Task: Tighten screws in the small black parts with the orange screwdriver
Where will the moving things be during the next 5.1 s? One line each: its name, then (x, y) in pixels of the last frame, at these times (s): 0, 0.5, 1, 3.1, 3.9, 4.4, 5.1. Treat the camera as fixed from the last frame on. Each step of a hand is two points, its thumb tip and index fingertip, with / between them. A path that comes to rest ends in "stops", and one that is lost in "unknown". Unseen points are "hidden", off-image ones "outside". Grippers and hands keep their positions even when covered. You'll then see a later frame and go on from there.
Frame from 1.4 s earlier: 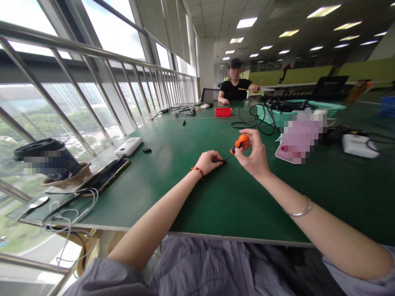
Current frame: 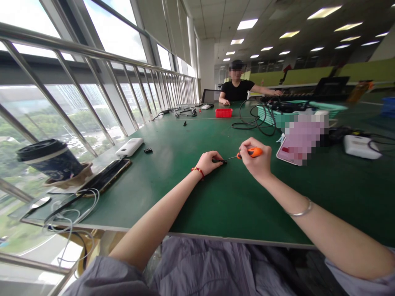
orange screwdriver: (247, 154) (234, 159) (233, 158) (232, 160) stops
left hand: (223, 163)/(222, 162) (223, 162)/(221, 161) (224, 162)/(223, 160) (264, 226)/(264, 223) (224, 163)/(224, 162) stops
right hand: (241, 147)/(240, 151) (228, 162)/(228, 160) (229, 162)/(227, 160) (228, 164)/(227, 163) stops

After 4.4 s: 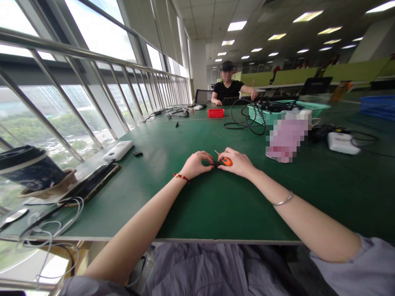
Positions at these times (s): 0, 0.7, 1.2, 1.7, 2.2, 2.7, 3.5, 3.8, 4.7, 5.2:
orange screwdriver: (225, 160) (223, 163) (224, 162) (224, 162) (230, 154) (223, 162) (228, 157) (226, 158) (225, 159) (225, 163)
small black plastic part: (216, 164) (216, 164) (216, 164) (216, 164) (215, 163) (215, 164) (193, 166) (165, 168) (171, 167) (213, 162)
left hand: (213, 167)/(213, 166) (213, 166)/(213, 166) (213, 167)/(213, 166) (213, 168)/(213, 166) (215, 167)/(214, 167) (214, 167)/(213, 166) (191, 169)/(191, 169) (163, 167)/(161, 167) (173, 167)/(170, 168) (213, 165)/(212, 166)
right hand: (220, 167)/(220, 162) (219, 166)/(218, 164) (219, 166)/(219, 165) (219, 166)/(219, 165) (223, 156)/(224, 156) (219, 166)/(218, 165) (222, 160)/(222, 159) (221, 161)/(221, 161) stops

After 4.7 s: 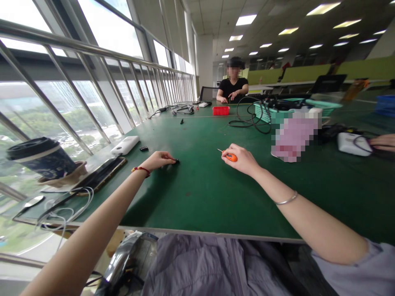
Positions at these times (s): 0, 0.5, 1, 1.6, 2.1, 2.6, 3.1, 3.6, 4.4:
orange screwdriver: (229, 156) (229, 160) (241, 145) (237, 150) (236, 149) (235, 152) (234, 153) (233, 153) (239, 151)
small black plastic part: (175, 162) (217, 158) stops
left hand: (178, 162)/(174, 163) (217, 162)/(215, 162) stops
right hand: (224, 159)/(223, 158) (224, 160)/(218, 158) (235, 144)/(233, 143) (235, 143)/(238, 150) (234, 144)/(236, 151) (230, 146)/(234, 152) (226, 147)/(229, 143) (227, 149)/(230, 155) (236, 147)/(238, 154)

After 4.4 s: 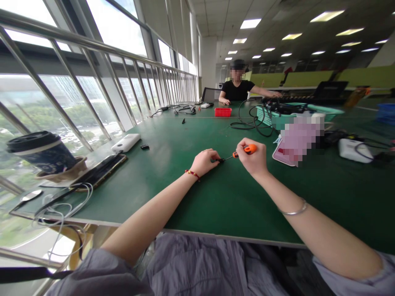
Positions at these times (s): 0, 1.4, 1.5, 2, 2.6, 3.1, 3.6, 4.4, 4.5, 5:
orange screwdriver: (241, 152) (239, 152) (237, 153) (236, 154) (235, 156) (234, 155) (234, 153) (235, 155) (232, 148) (235, 155)
right hand: (239, 148)/(241, 155) (236, 146)/(239, 154) (233, 148)/(236, 156) (232, 148)/(235, 156) (227, 151)/(229, 152) (226, 151)/(228, 152) (228, 150)/(230, 146) (227, 150)/(229, 148) (228, 152)/(233, 137) (226, 151)/(232, 140)

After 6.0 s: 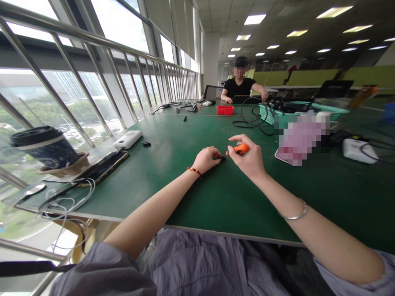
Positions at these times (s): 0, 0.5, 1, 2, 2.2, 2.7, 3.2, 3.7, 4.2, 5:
orange screwdriver: (236, 150) (236, 151) (237, 153) (231, 157) (232, 155) (230, 157) (231, 157) (246, 149) (243, 151) (242, 152)
small black plastic part: (221, 158) (221, 158) (221, 157) (222, 158) (222, 157) (222, 158) (222, 159) (217, 159) (172, 157) (172, 156)
left hand: (219, 160)/(221, 159) (220, 160)/(221, 159) (219, 160)/(221, 159) (221, 162)/(222, 160) (219, 161)/(221, 157) (222, 162)/(221, 160) (221, 162)/(221, 160) (214, 162)/(215, 161) (172, 155)/(170, 155) (174, 155)/(170, 157)
right hand: (229, 148)/(229, 143) (228, 149)/(237, 130) (230, 148)/(229, 146) (227, 160)/(225, 158) (226, 158)/(226, 157) (226, 162)/(224, 159) (225, 162)/(224, 159) (240, 151)/(239, 152) (238, 153)/(236, 153) (237, 154)/(235, 154)

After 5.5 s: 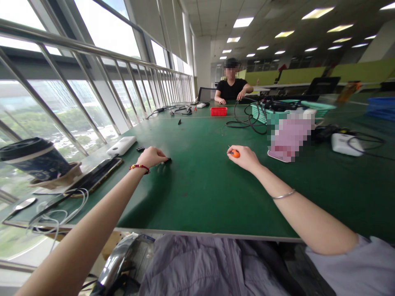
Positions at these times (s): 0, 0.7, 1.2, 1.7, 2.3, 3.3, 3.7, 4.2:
orange screwdriver: (235, 153) (224, 156) (227, 158) (227, 158) (226, 159) (224, 158) (228, 152) (233, 144)
small black plastic part: (167, 161) (205, 162) (214, 162) stops
left hand: (168, 160)/(165, 162) (204, 162)/(204, 162) (215, 165)/(216, 162) stops
right hand: (230, 156)/(229, 155) (220, 160)/(217, 158) (222, 163)/(220, 161) (222, 162)/(220, 161) (221, 163)/(220, 161) (219, 162)/(218, 161) (222, 156)/(221, 155) (228, 142)/(234, 146)

